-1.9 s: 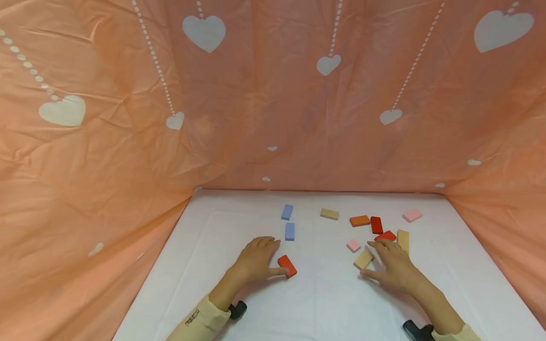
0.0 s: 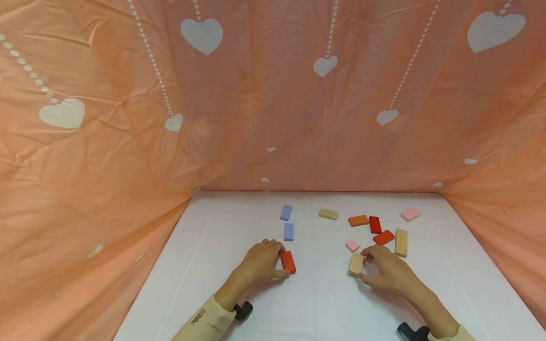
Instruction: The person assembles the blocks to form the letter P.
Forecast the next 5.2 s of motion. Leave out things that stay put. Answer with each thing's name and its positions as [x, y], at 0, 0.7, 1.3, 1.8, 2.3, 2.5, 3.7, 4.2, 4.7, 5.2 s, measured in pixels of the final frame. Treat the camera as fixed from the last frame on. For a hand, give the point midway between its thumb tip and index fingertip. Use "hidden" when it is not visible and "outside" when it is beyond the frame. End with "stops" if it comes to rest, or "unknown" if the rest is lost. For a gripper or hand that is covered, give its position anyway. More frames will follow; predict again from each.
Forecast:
red block: [288, 261] [298, 261] [306, 265] [310, 267] stops
short plain wooden block: [356, 263] [331, 276] [317, 289] [315, 291] stops
left hand: [282, 264] [292, 264] [301, 268] [303, 270] [302, 268] [303, 268] [300, 255] [285, 233] [285, 233] [290, 237]
right hand: [356, 269] [331, 280] [318, 291] [316, 292] [317, 296] [316, 296] [311, 283] stops

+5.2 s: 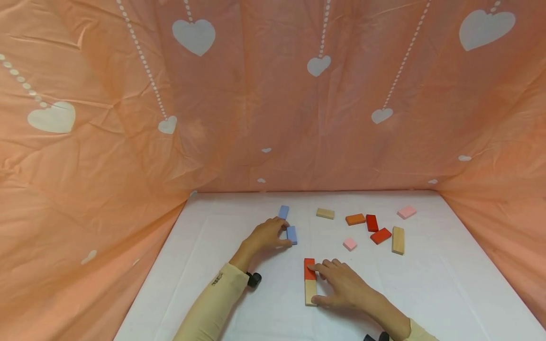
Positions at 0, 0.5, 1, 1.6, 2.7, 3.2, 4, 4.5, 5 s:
light blue block: [292, 235] [304, 243] [308, 247] stops
light blue block: [283, 212] [283, 212] [283, 212] [283, 212] [283, 212] [283, 212] [283, 213] [285, 216] [295, 223]
left hand: [287, 237] [298, 246] [303, 250] [304, 251] [289, 226] [282, 215] [280, 213] [281, 218] [290, 225]
right hand: [307, 287] [307, 285] [308, 286] [308, 285] [307, 274] stops

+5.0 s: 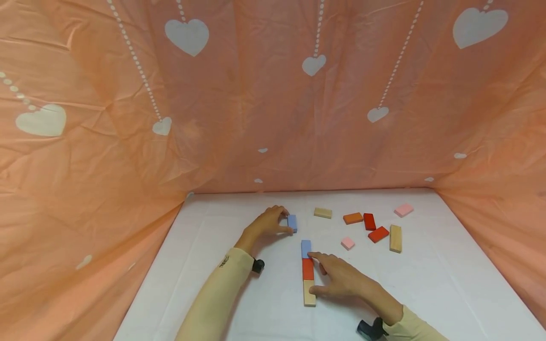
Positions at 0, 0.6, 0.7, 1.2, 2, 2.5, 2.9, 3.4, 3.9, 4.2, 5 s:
light blue block: [292, 223] [304, 230] stops
left hand: [287, 225] [299, 232] [299, 233] [300, 233] [300, 232] [301, 243] [304, 252] stops
right hand: [306, 274] [306, 274] [306, 274] [306, 274] [306, 274] [324, 264] [348, 250] [377, 239] [394, 238] stops

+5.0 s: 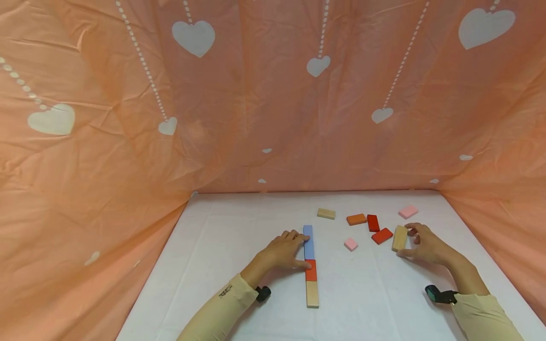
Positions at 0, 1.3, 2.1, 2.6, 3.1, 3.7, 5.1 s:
long plain wooden block: [399, 238] [341, 217] [314, 211] [309, 212] stops
right hand: [400, 241] [341, 219] [313, 212] [307, 215] [306, 216] [306, 215] [324, 214]

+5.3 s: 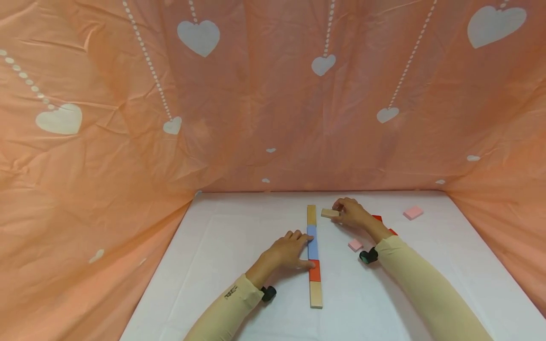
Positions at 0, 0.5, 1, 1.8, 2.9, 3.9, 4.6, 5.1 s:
orange block: hidden hidden hidden hidden [360, 219] [351, 213] [344, 210] [343, 210]
right hand: [330, 216] [327, 212] [324, 210] [324, 210] [354, 220] [349, 214] [342, 212] [341, 213]

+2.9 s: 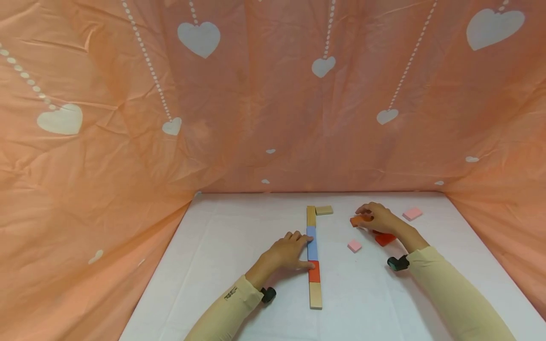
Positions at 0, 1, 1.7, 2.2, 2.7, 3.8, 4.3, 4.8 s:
orange block: [359, 220] [350, 214] [344, 211] stops
right hand: [353, 221] [348, 215] [342, 213] [340, 214] [340, 214] [356, 212] [367, 223] [371, 227]

